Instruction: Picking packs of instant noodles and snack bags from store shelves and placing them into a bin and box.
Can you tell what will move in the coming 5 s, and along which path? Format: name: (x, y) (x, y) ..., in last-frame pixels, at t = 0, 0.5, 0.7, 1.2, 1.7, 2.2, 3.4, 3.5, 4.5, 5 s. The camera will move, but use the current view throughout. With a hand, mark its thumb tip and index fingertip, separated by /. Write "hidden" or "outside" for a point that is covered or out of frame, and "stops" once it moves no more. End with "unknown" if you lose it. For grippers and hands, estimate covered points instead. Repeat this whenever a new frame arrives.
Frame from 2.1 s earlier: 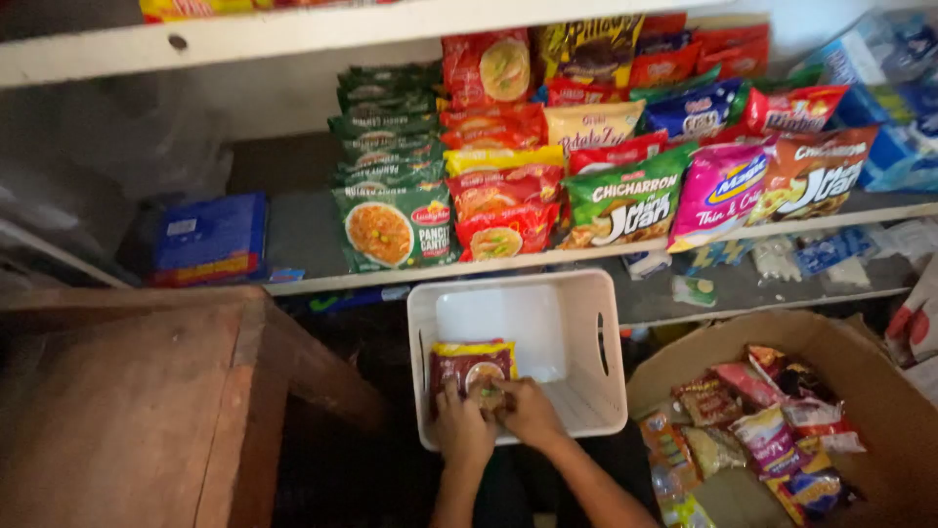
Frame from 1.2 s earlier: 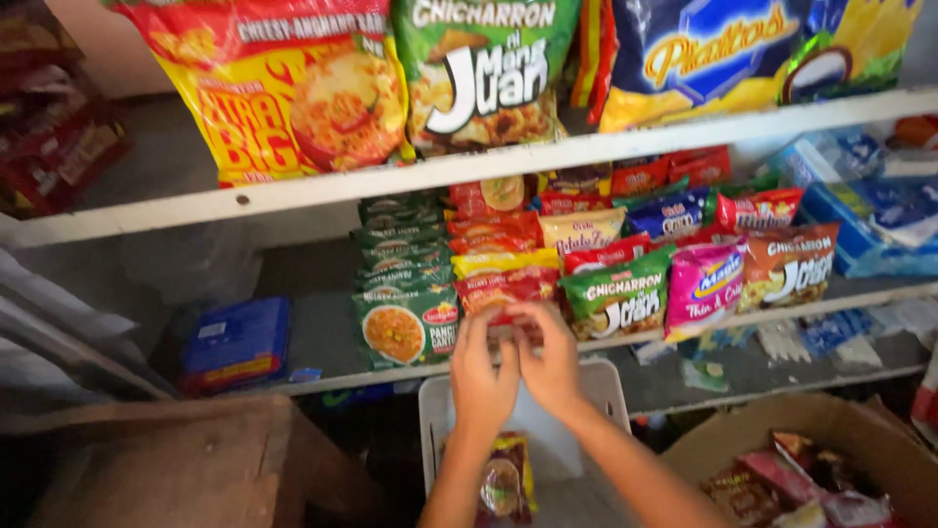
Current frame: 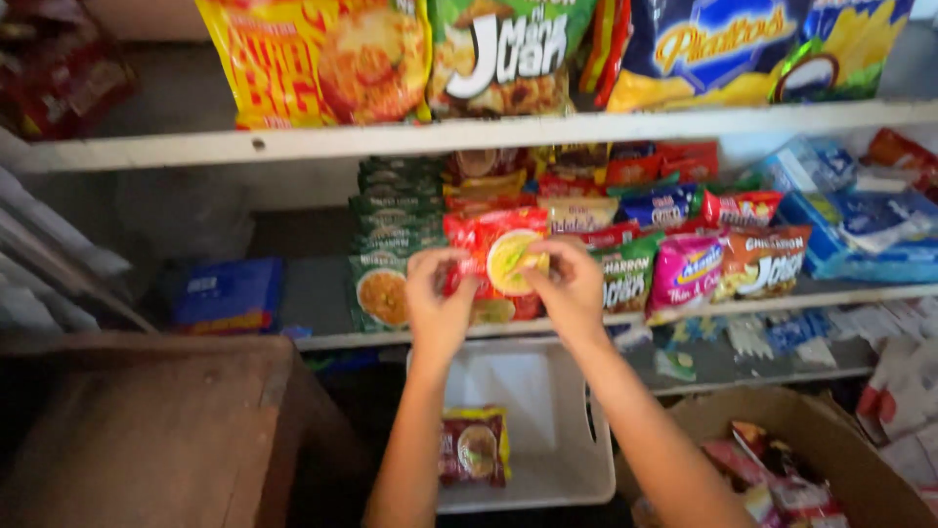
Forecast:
red chicken noodle pack: (497, 255) (460, 466) (457, 465) (461, 467) (473, 476) stops
maroon beef noodle pack: (484, 163) (484, 163) (484, 163) (484, 163) (484, 163) (504, 180) (503, 247) (506, 269) (554, 437) (523, 419)
left hand: (472, 278)/(463, 257) (439, 470)/(436, 451) (460, 495)/(456, 460) (471, 504)/(464, 470) (492, 393)/(478, 359) (487, 176)/(474, 163) (460, 238)/(442, 210) (470, 263)/(454, 232) (547, 439)/(530, 414) (544, 454)/(541, 414)
right hand: (524, 273)/(531, 252) (483, 478)/(484, 452) (479, 491)/(482, 462) (482, 495)/(486, 469) (499, 386)/(504, 359) (515, 177)/(524, 159) (546, 236)/(543, 220) (552, 256)/(547, 238) (542, 426)/(541, 414) (537, 422)/(531, 399)

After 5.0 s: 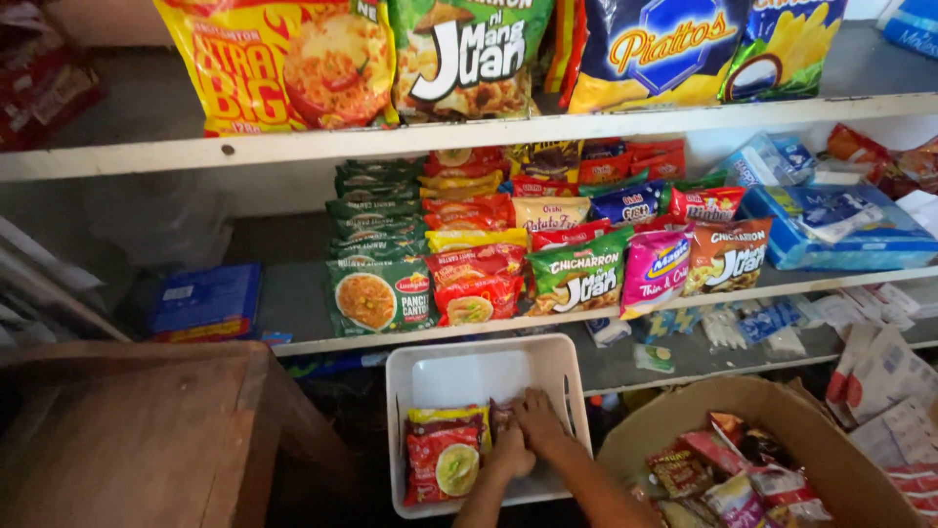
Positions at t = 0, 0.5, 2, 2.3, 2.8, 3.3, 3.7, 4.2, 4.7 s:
maroon beef noodle pack: (509, 417) (520, 438) (520, 438) (520, 438) (520, 438) (520, 438) (520, 438) hidden hidden
red chicken noodle pack: (466, 158) (466, 158) hidden hidden (502, 217) (503, 297) (484, 341) (525, 441) (523, 423)
left hand: (530, 451)/(526, 411) (520, 398)/(525, 380) (472, 172)/(462, 166) (460, 172)/(454, 162) (471, 217)/(471, 205) (473, 271)/(468, 258) (465, 305)/(460, 291) (520, 421)/(476, 381) (536, 465)/(532, 427)
right hand: (523, 419)/(516, 395) (518, 388)/(513, 365) (488, 163)/(485, 147) (483, 169)/(485, 156) (540, 218)/(534, 208) (545, 266)/(543, 256) (526, 300)/(531, 274) (544, 412)/(562, 370) (538, 459)/(530, 422)

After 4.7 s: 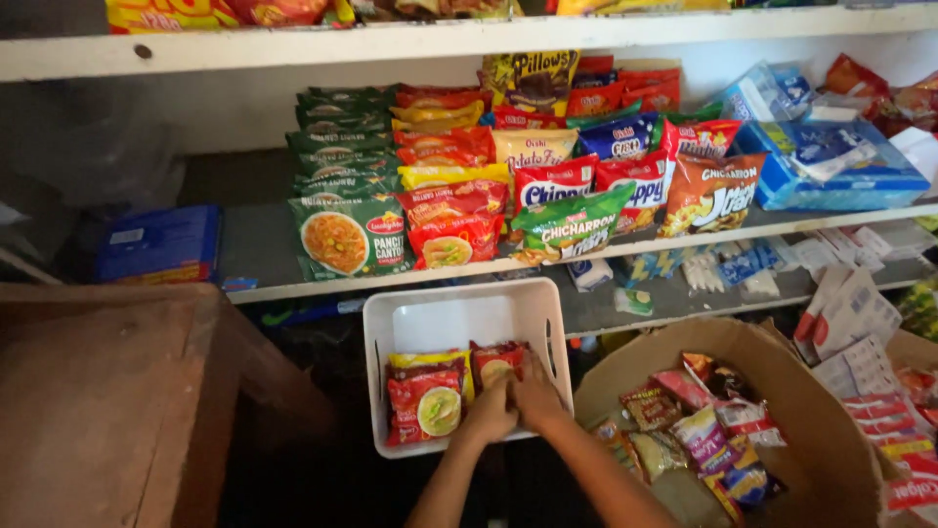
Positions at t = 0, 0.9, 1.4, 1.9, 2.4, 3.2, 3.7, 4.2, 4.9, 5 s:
red chicken noodle pack: (500, 367) (478, 405) (478, 405) (478, 405) (478, 405) hidden hidden hidden hidden hidden
green pancit canton pack: (349, 239) (349, 239) (349, 239) (335, 264) (473, 379) (505, 392) (503, 401) (505, 386) stops
left hand: (515, 410)/(511, 375) (485, 436)/(491, 417) (378, 299)/(311, 255) (344, 274)/(278, 255) (464, 391)/(417, 356) (495, 408)/(493, 402) (502, 449)/(505, 427) (483, 450)/(488, 421) (360, 247)/(270, 228) (363, 248)/(275, 231)
right hand: (517, 405)/(510, 371) (484, 449)/(483, 443) (383, 311)/(391, 267) (370, 312)/(396, 250) (493, 389)/(513, 357) (523, 404)/(519, 396) (517, 445)/(513, 417) (487, 441)/(476, 408) (363, 256)/(380, 216) (362, 253)/(379, 218)

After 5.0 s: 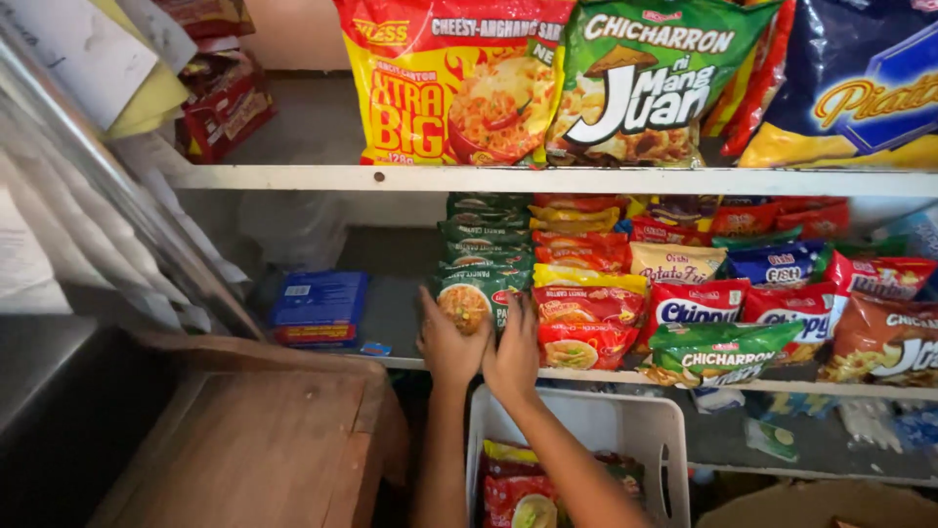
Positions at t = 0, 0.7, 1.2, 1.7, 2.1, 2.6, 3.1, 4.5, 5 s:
green pancit canton pack: (481, 301) (522, 404) (615, 511) (616, 514) (594, 526) (594, 526) (594, 526) hidden hidden
green pancit canton pack: (487, 263) (487, 263) (487, 263) (487, 263) (487, 263) (487, 263) (473, 283) (594, 504) (595, 507)
left hand: (488, 319)/(415, 292) (508, 398)/(461, 372) (594, 526)/(594, 468) (588, 525)/(577, 485) outside/(562, 482) (466, 308)/(452, 292) (482, 308)/(418, 286) outside/(580, 511) outside/(574, 521)
right hand: (488, 325)/(510, 296) (531, 441)/(550, 399) outside/(617, 492) outside/(618, 495) outside/(655, 527) (490, 368)/(492, 325) (482, 345)/(508, 285) outside/(622, 492) outside/(615, 508)

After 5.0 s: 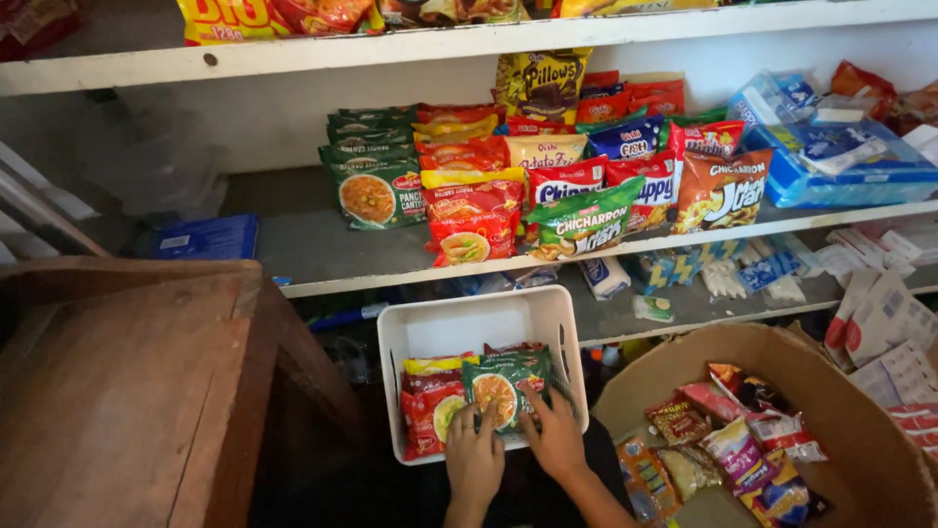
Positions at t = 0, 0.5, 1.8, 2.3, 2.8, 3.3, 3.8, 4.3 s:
green pancit canton pack: (381, 195) (381, 195) (352, 200) (388, 332) (436, 340) (434, 335) (427, 339) (427, 339)
left hand: (495, 435)/(490, 402) (464, 382)/(457, 363) (366, 206)/(338, 203) (398, 355)/(365, 357) (429, 356)/(422, 326) (424, 354)/(423, 348) (457, 376)/(457, 360) (364, 227)/(356, 217)
right hand: (522, 415)/(523, 384) (478, 389)/(478, 360) (363, 264)/(378, 204) (417, 338)/(416, 302) (459, 351)/(466, 338) (456, 359)/(448, 344) (470, 380)/(457, 361) (391, 276)/(391, 250)

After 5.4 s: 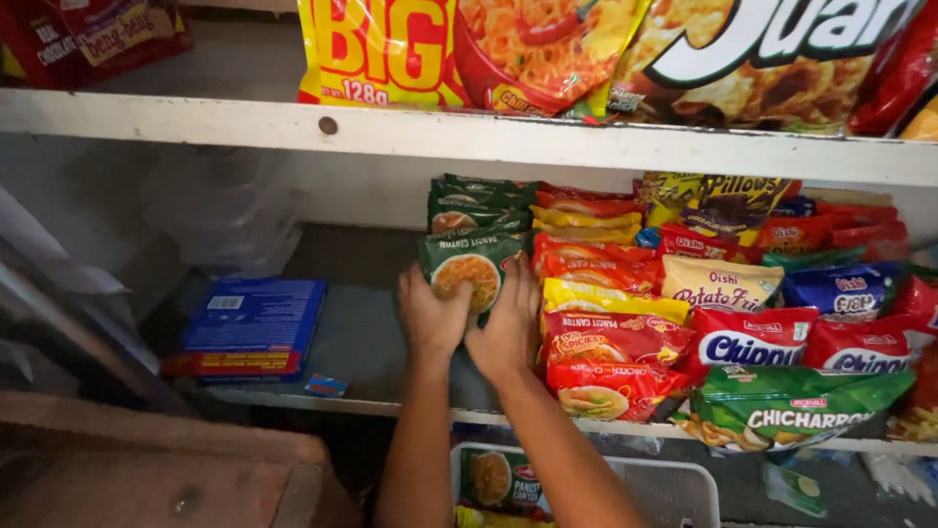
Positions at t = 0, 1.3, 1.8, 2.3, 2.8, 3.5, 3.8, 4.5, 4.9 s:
green pancit canton pack: (475, 273) (470, 315) (530, 503) (516, 482) (503, 486) (515, 497) stops
green pancit canton pack: (478, 223) (478, 223) (478, 223) (478, 223) (478, 223) (478, 223) (478, 223) (469, 275) (435, 277)
left hand: (465, 283)/(417, 254) (461, 356)/(453, 343) unknown
right hand: (473, 307)/(514, 256) (456, 339)/(497, 278) outside/(588, 497) (538, 513)/(538, 493) (537, 502)/(529, 487) (515, 446)/(501, 406) (477, 356)/(490, 303) (482, 313)/(521, 260) (472, 312)/(491, 259)

